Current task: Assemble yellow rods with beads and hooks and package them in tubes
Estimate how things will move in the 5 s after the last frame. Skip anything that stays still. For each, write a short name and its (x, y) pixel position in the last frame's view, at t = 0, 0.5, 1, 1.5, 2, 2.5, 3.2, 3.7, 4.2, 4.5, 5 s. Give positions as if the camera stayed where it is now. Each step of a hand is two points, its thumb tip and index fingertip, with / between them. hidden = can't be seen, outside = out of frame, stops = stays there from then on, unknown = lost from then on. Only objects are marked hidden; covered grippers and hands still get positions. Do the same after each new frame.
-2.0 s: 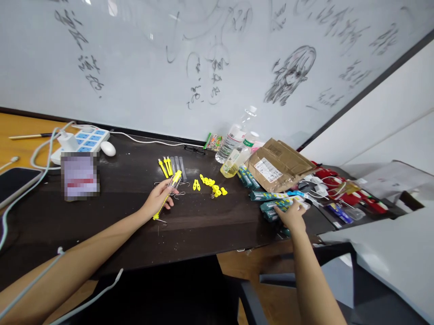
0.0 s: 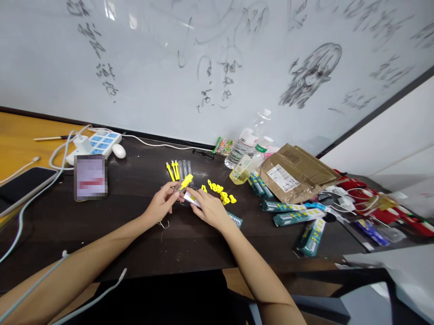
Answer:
yellow rod assembly with clear tube and hook: (174, 195) (177, 199) (176, 208) (175, 210) (174, 217) (178, 214) (178, 212) (183, 214) (163, 200) (165, 189) (171, 182)
long teal and white packaging box: (212, 209) (219, 212) (226, 214) (227, 212) (222, 212) (221, 216) (220, 216) (217, 218) (193, 211) (194, 203) (198, 199)
left hand: (179, 194)/(181, 184) (182, 197)/(184, 189) (185, 204)/(189, 199) (182, 208)/(188, 203) (180, 219)/(189, 214) (185, 216)/(184, 212) (181, 217)/(183, 206) (191, 220)/(191, 215) (169, 182)/(171, 183) (162, 176)/(168, 175) (165, 175)/(160, 182)
right hand: (193, 205)/(186, 189) (192, 202)/(193, 187) (189, 205)/(201, 194) (194, 204)/(200, 193) (195, 204)/(195, 201) (189, 205)/(190, 203) (196, 200)/(192, 197) (195, 201)/(190, 198) (190, 218)/(185, 203) (190, 211)/(188, 196) (194, 206)/(193, 191)

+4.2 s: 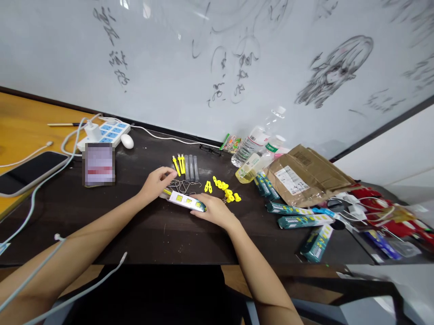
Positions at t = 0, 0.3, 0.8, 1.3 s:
yellow rod assembly with clear tube and hook: (167, 192) (170, 182) (176, 175) hidden
long teal and white packaging box: (197, 205) (198, 198) (202, 194) (200, 195)
left hand: (175, 175)/(177, 176) (169, 168)/(175, 167) (171, 167)/(166, 173) (178, 176)/(180, 178)
right hand: (194, 212)/(190, 196) (193, 205)/(192, 190) (198, 201)/(198, 186) (197, 201)/(197, 186)

